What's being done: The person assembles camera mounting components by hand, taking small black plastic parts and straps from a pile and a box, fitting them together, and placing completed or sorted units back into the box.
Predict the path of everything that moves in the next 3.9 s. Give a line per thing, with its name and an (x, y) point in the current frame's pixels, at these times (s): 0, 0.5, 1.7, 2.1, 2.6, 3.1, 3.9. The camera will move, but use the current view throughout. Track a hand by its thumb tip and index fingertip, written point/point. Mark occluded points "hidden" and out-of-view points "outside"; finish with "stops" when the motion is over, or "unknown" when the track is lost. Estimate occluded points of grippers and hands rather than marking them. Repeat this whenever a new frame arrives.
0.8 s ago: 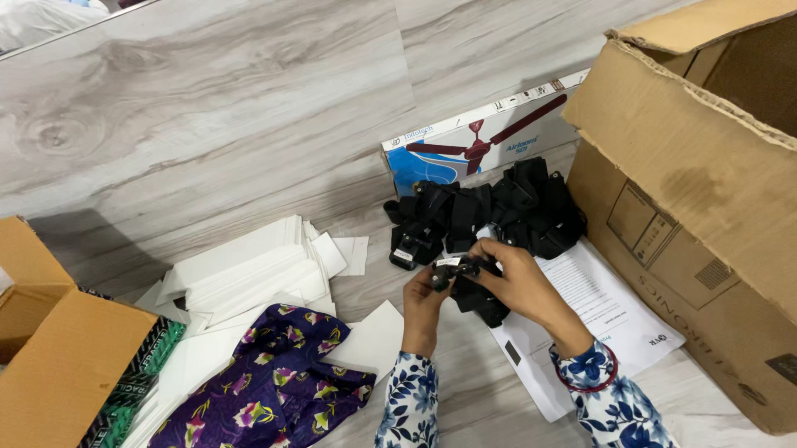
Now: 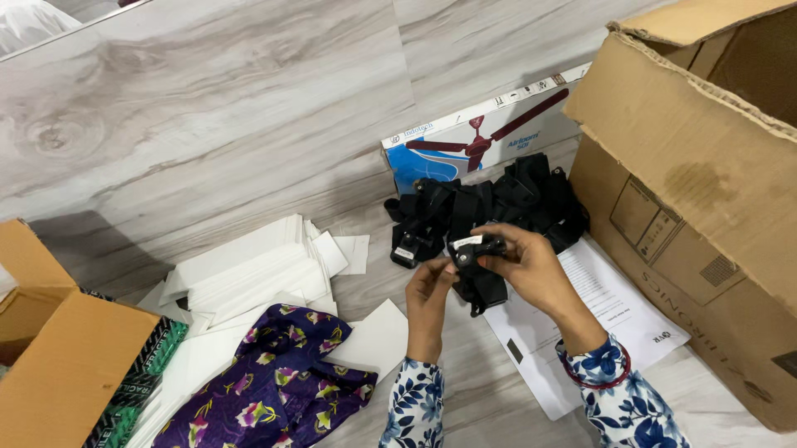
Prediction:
black camera head strap mount with white label: (478, 266) (465, 277) (489, 308) (490, 296) (462, 279) (465, 303) (442, 278)
left hand: (452, 266)/(456, 260) (459, 275)/(460, 265) (469, 308)/(478, 286) (475, 293)/(445, 247) (444, 278)/(434, 252) (447, 290)/(442, 266) (437, 279)/(424, 254)
right hand: (480, 265)/(471, 234) (467, 276)/(459, 249) (486, 247)/(471, 249) (470, 261)/(465, 264) (472, 254)/(457, 250) (482, 244)/(474, 250) (491, 233)/(482, 221)

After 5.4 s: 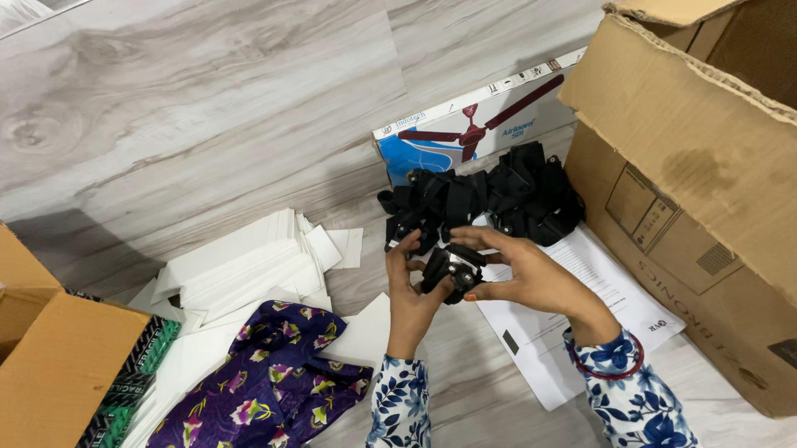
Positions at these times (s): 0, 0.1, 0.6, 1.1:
black camera head strap mount with white label: (453, 271) (451, 265) (603, 273) outside
left hand: (452, 280)/(421, 232) (450, 280)/(413, 233) (535, 307)/(480, 244) (681, 315)/(683, 278)
right hand: (469, 304)/(452, 239) (465, 298)/(454, 234) (615, 312)/(641, 273) outside

